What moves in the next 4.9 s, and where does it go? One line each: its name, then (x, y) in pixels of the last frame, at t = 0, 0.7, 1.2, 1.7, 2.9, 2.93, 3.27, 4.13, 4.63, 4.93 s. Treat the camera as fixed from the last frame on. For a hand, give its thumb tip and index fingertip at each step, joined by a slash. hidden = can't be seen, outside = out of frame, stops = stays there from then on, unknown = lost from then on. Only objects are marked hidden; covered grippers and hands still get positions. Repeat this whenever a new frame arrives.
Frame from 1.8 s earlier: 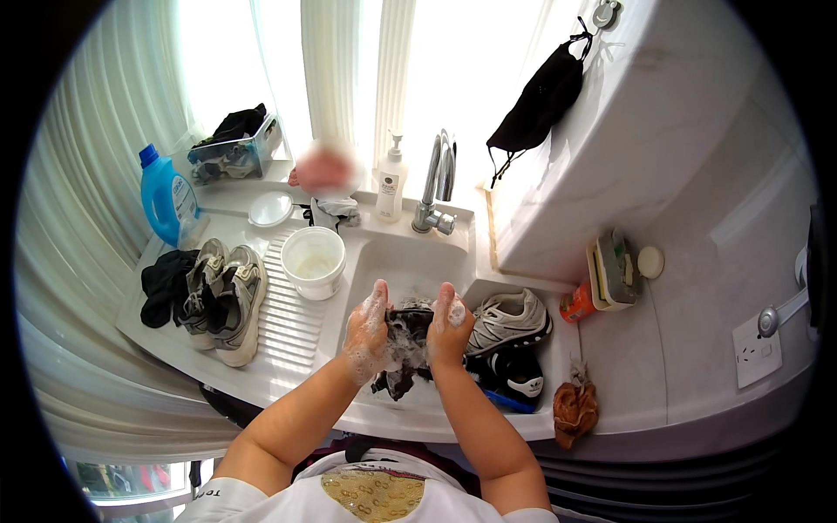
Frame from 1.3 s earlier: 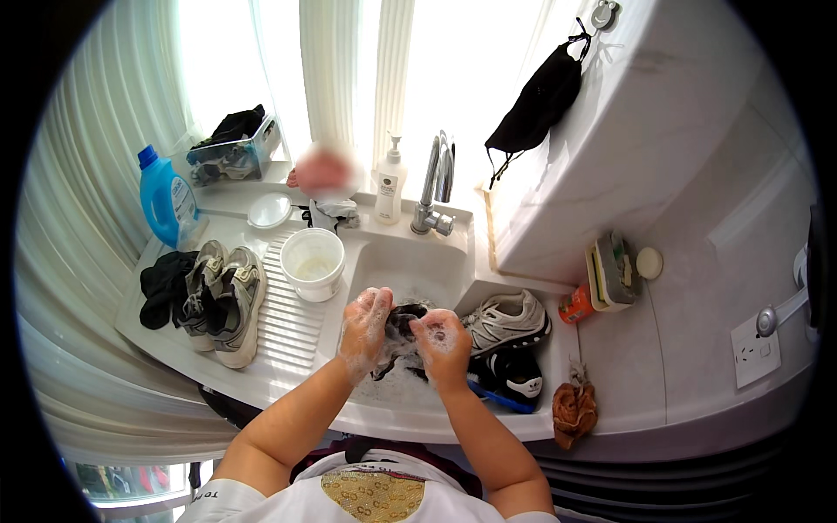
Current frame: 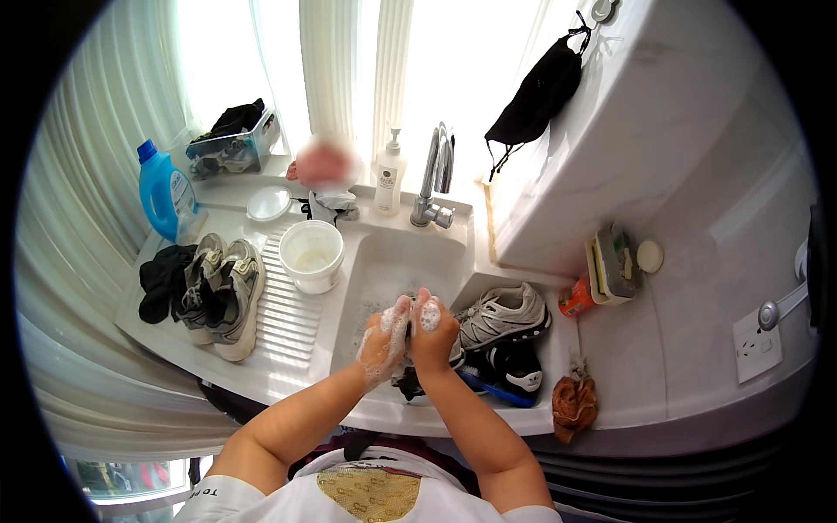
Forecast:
soapy black cloth: (408, 371) (407, 338) (402, 331) (401, 326) (378, 320) (380, 322) (406, 327) (391, 347) (408, 347) (403, 353)
left hand: (408, 303)/(411, 321) (399, 289)/(402, 303) (388, 285)/(389, 300) (395, 299)/(398, 295) (334, 248)/(359, 278) (338, 251)/(356, 279) (388, 305)/(396, 325) (381, 310)/(401, 322) (396, 311)/(409, 333) (382, 306)/(393, 332)
right hand: (412, 300)/(415, 311) (440, 286)/(427, 307) (424, 295)/(417, 310) (421, 301)/(420, 300) (378, 358)/(381, 342) (390, 349)/(391, 334) (401, 315)/(406, 308) (384, 337)/(393, 331) (421, 318)/(423, 326) (411, 327)/(405, 327)

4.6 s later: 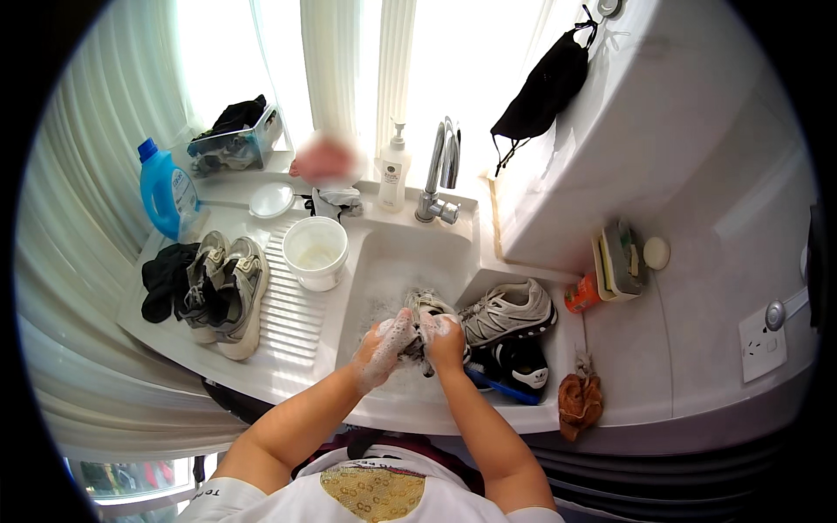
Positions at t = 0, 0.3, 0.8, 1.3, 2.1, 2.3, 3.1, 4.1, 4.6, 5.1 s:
soapy black cloth: (413, 344) (409, 350) (398, 353) (399, 338) (399, 312) (410, 320) (410, 328) (403, 345) (396, 351) (389, 357)
left hand: (401, 308)/(415, 330) (387, 302)/(398, 329) (382, 307)/(401, 321) (384, 305)/(401, 319) (402, 302)/(403, 289) (410, 308)/(410, 294) (390, 303)/(404, 300) (393, 309)/(403, 316) (383, 310)/(400, 320) (386, 311)/(402, 324)
right hand: (426, 315)/(428, 323) (417, 324)/(411, 324) (392, 332)/(400, 328) (384, 342)/(397, 335) (411, 362)/(415, 351) (421, 331)/(423, 324) (421, 312)/(434, 314) (404, 323)/(409, 325) (384, 345)/(389, 346) (392, 340)/(398, 336)

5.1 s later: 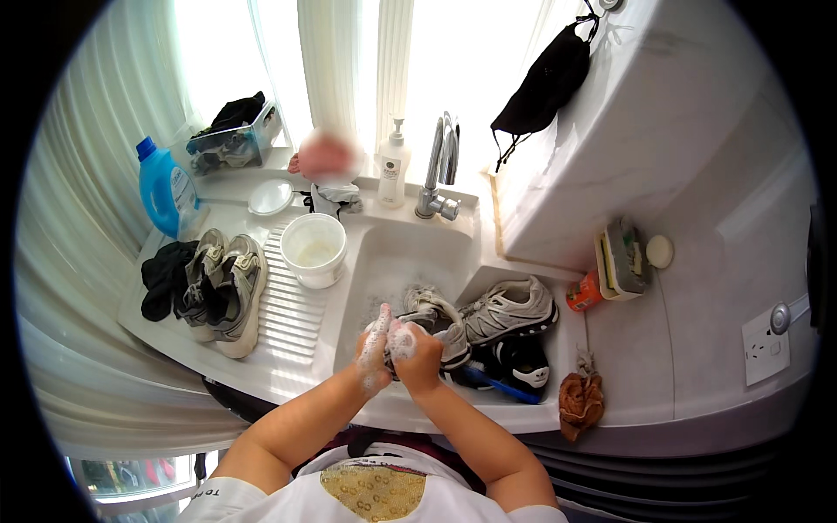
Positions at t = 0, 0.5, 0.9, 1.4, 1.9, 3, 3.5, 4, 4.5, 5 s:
soapy black cloth: (388, 356) (429, 328) (411, 320) (411, 325) hidden (401, 347) (406, 343) (411, 340) (408, 344) (405, 349)
left hand: (385, 309)/(402, 321) (402, 310)/(410, 309) (409, 325)/(389, 302) (400, 316)/(413, 310) (394, 302)/(406, 312) (398, 307)/(406, 329) (391, 310)/(399, 326) (395, 302)/(412, 321) stops
right hand: (391, 338)/(397, 335) (467, 293)/(445, 302) (449, 305)/(445, 318) (423, 317)/(422, 307) (394, 322)/(402, 324) (396, 325)/(403, 324) (383, 342)/(391, 339) (431, 305)/(429, 304) (389, 340)/(399, 335) (413, 324)/(418, 316)

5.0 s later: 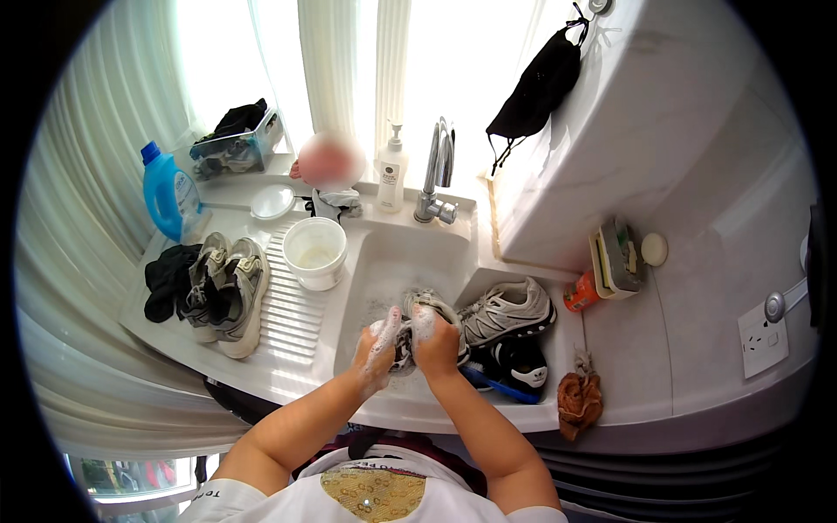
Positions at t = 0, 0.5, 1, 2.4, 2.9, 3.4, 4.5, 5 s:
soapy black cloth: (404, 349) (395, 335) (402, 333) hidden (398, 332) hidden hidden hidden
left hand: (392, 306)/(408, 326) (368, 294)/(391, 310) (370, 292)/(394, 308) (390, 308)/(402, 325) (366, 297)/(393, 308) (389, 305)/(402, 322) (391, 314)/(401, 330) (393, 315)/(400, 332)
right hand: (412, 324)/(417, 317) (418, 335)/(420, 321) (429, 322)/(420, 327) (394, 329)/(399, 334) (430, 305)/(422, 323) (387, 334)/(393, 341) (398, 321)/(406, 333) (377, 347)/(387, 348)

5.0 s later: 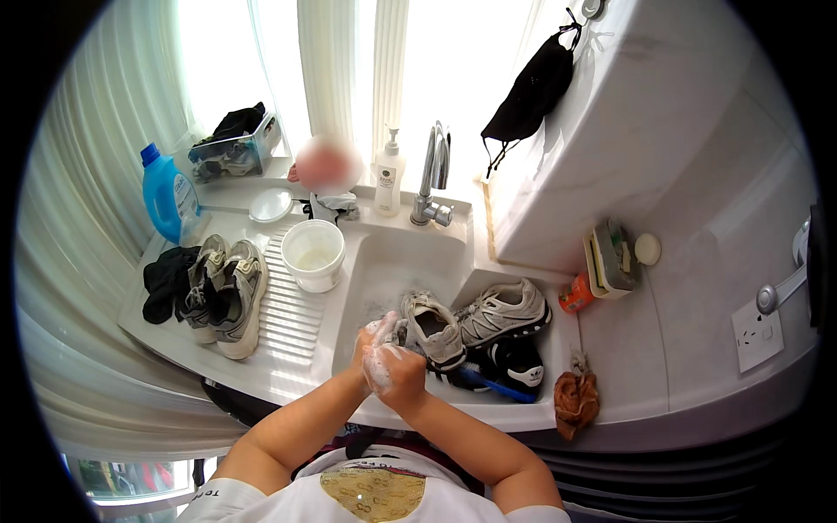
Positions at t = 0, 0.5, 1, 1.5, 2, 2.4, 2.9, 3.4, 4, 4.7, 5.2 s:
soapy black cloth: hidden hidden (400, 333) (404, 329) (400, 338) (395, 335) (402, 337) (408, 332) (415, 325) (404, 344) hidden
left hand: (393, 315)/(400, 331) (393, 316)/(400, 331) (375, 294)/(392, 312) (396, 307)/(407, 302) (377, 305)/(400, 317) (379, 302)/(395, 318) (382, 299)/(397, 314) (395, 309)/(404, 316) (391, 310)/(383, 308) (385, 307)/(414, 322) (399, 319)/(409, 330)
right hand: (377, 346)/(387, 348) (387, 335)/(393, 339) (414, 314)/(416, 322) (423, 331)/(418, 311) (400, 340)/(406, 324) (400, 322)/(407, 329) (407, 310)/(410, 318) (385, 328)/(394, 336) (416, 337)/(428, 318) (402, 334)/(415, 333) (387, 345)/(398, 344)

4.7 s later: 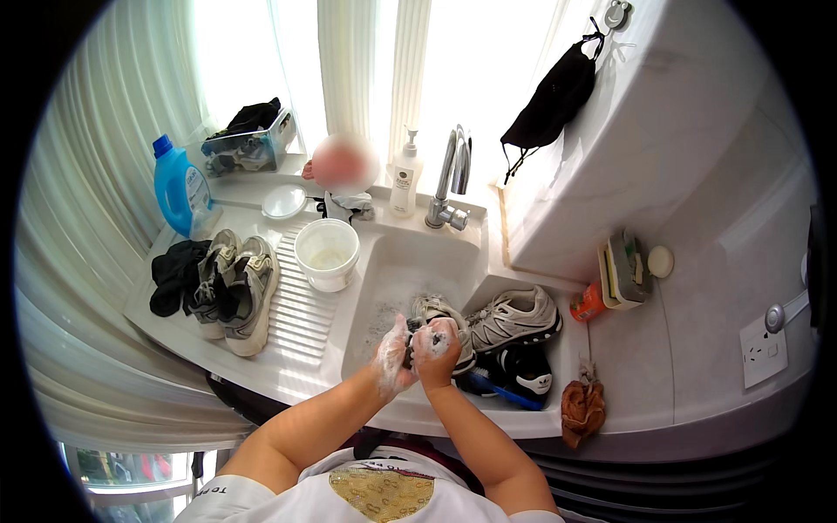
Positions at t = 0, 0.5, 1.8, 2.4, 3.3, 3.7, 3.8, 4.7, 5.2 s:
soapy black cloth: (412, 348) hidden (430, 343) (409, 339) (407, 351) (407, 356) (406, 358) (406, 340) (406, 340)
left hand: (393, 310)/(422, 326) (407, 322)/(418, 334) (404, 327)/(410, 336) (395, 316)/(419, 329) (395, 316)/(419, 328) (390, 315)/(411, 331) (392, 313)/(415, 331) (387, 311)/(392, 305) (400, 322)/(404, 312)
right hand: (411, 337)/(424, 337) (395, 348)/(407, 347) (477, 314)/(457, 319) (405, 340)/(417, 342) (399, 341)/(408, 344) (401, 336)/(408, 338) (414, 324)/(422, 328) (414, 347)/(419, 332) (414, 341)/(432, 334)

